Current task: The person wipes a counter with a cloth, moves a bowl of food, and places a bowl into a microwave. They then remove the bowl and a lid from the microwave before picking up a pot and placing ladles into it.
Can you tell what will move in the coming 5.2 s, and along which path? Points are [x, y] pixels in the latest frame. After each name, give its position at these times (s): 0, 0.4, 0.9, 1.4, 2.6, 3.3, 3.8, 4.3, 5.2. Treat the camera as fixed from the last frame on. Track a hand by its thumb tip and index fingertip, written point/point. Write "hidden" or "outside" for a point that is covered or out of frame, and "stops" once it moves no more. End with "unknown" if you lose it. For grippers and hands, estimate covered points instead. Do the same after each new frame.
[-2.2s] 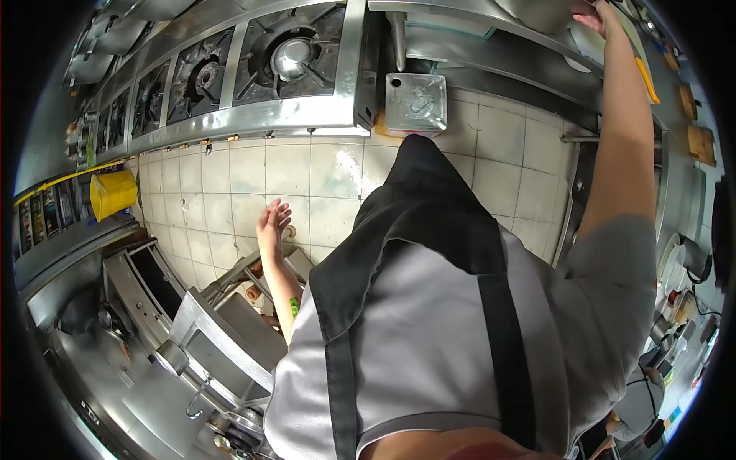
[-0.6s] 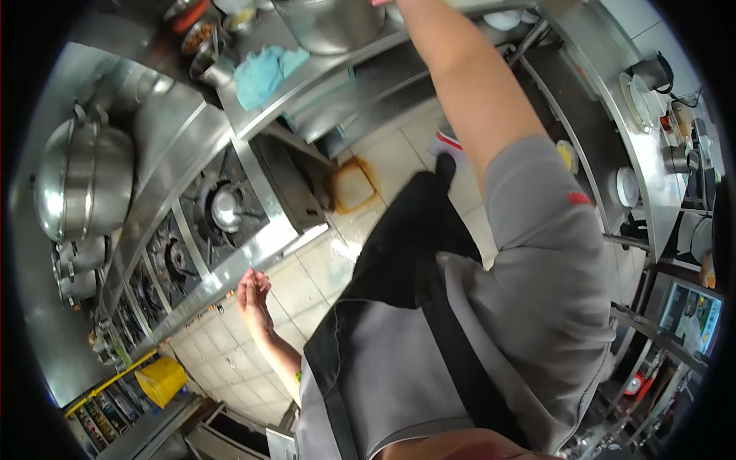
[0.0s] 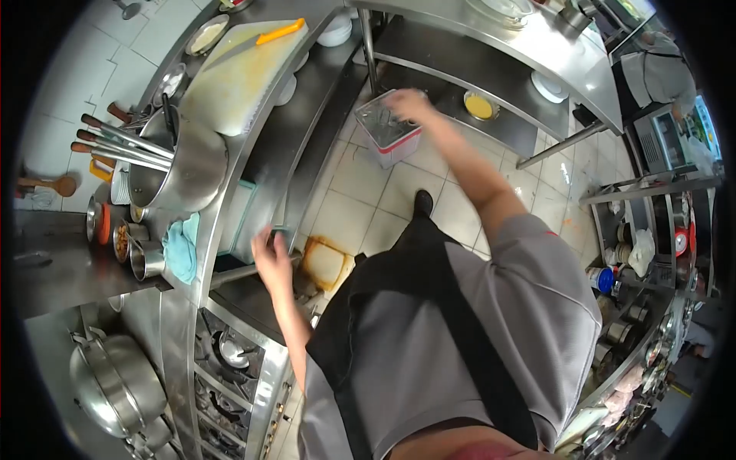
square metal tin: [388, 127] [386, 98] stops
translucent plastic bowl: [504, 7] [504, 7] [504, 7] [504, 7] [504, 7] outside outside stops
left hand: [279, 238]/[271, 229] [283, 123]/[248, 108] stops
right hand: [387, 104]/[386, 106] [518, 49]/[526, 48] [501, 38]/[514, 35] [506, 40]/[520, 37] [445, 13]/[448, 6] [478, 13]/[481, 18] outside outside unknown

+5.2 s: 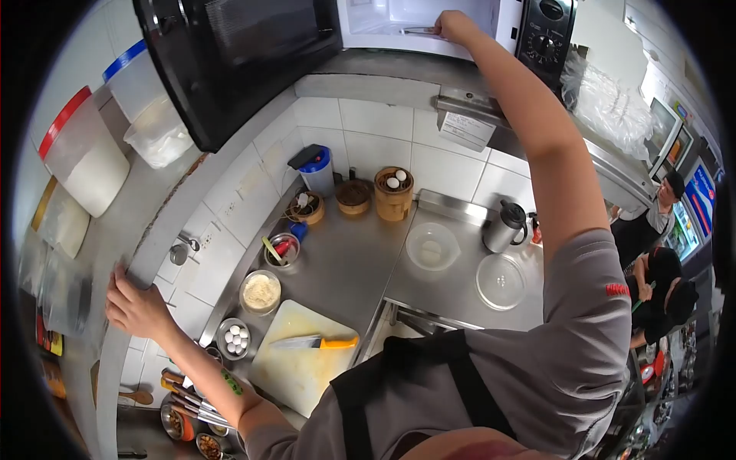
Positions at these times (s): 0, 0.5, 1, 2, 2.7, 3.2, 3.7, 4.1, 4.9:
glass turntable plate: [501, 282] [501, 282] [501, 282] [519, 291] [445, 152] [405, 19] [420, 24] [422, 29] [419, 31]
left hand: [128, 283]/[118, 266] [127, 277]/[119, 268] [141, 268]/[135, 276] [129, 272]/[116, 273] [125, 285]/[119, 270] [127, 287]/[117, 267] [129, 287]/[118, 266] [125, 282]/[118, 265] [126, 276]/[119, 266]
right hand: [440, 33]/[436, 31] [434, 34]/[427, 25] [484, 316]/[484, 316] [533, 295]/[533, 297] [520, 107]/[516, 111] [459, 3]/[454, 3] [463, 11]/[461, 12] [459, 23]/[464, 26] [449, 34]/[444, 30]

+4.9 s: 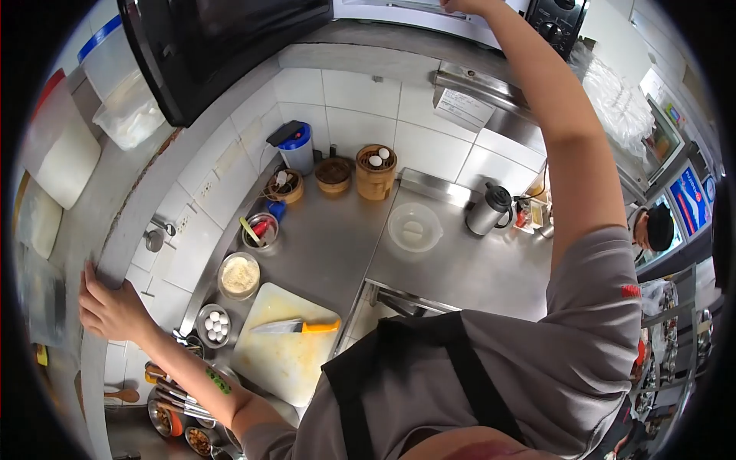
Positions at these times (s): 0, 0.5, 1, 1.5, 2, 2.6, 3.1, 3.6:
right hand: [450, 11]/[445, 7] [454, 12]/[447, 7] [457, 12]/[453, 8] [463, 11]/[461, 5] [429, 1]/outside [453, 13]/[446, 7] [456, 3]/outside [410, 256]/[407, 241]

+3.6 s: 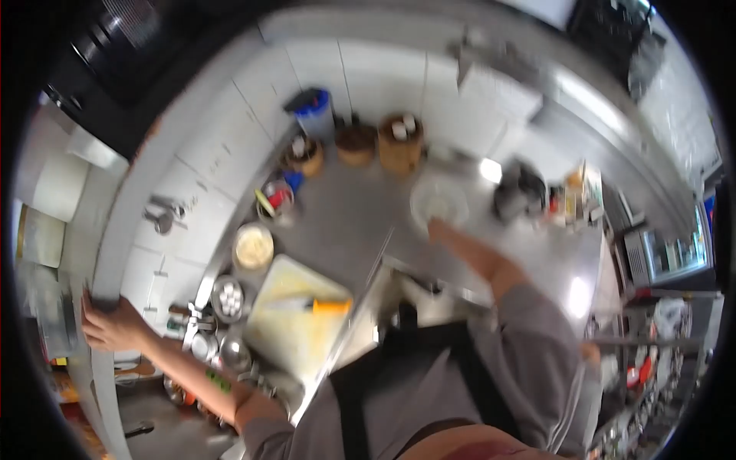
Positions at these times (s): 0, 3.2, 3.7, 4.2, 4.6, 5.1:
black microwave door: [144, 63] hidden hidden hidden outside hidden

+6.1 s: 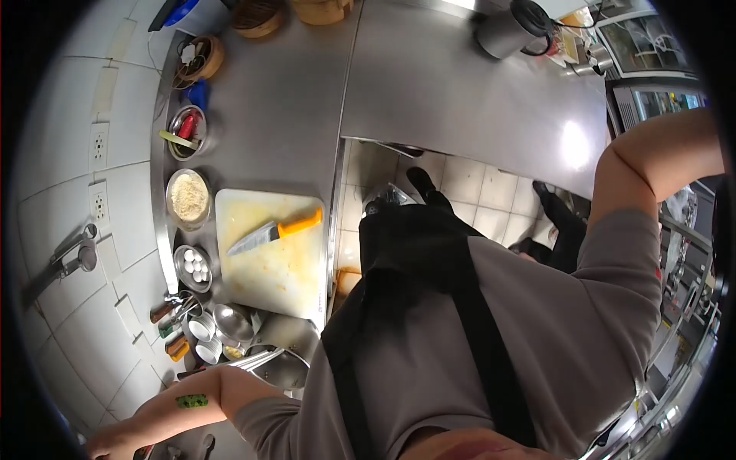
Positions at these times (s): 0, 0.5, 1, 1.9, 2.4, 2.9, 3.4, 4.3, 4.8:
steel stockpot: [282, 356] [282, 356] [282, 356] [288, 351] [314, 356] [396, 317] [397, 241] [376, 279] [359, 321]
bunch of wooden-handled ladles: [244, 363] [244, 363] [244, 363] [244, 363] [244, 363] [335, 307] [357, 244] [361, 285] [335, 326]

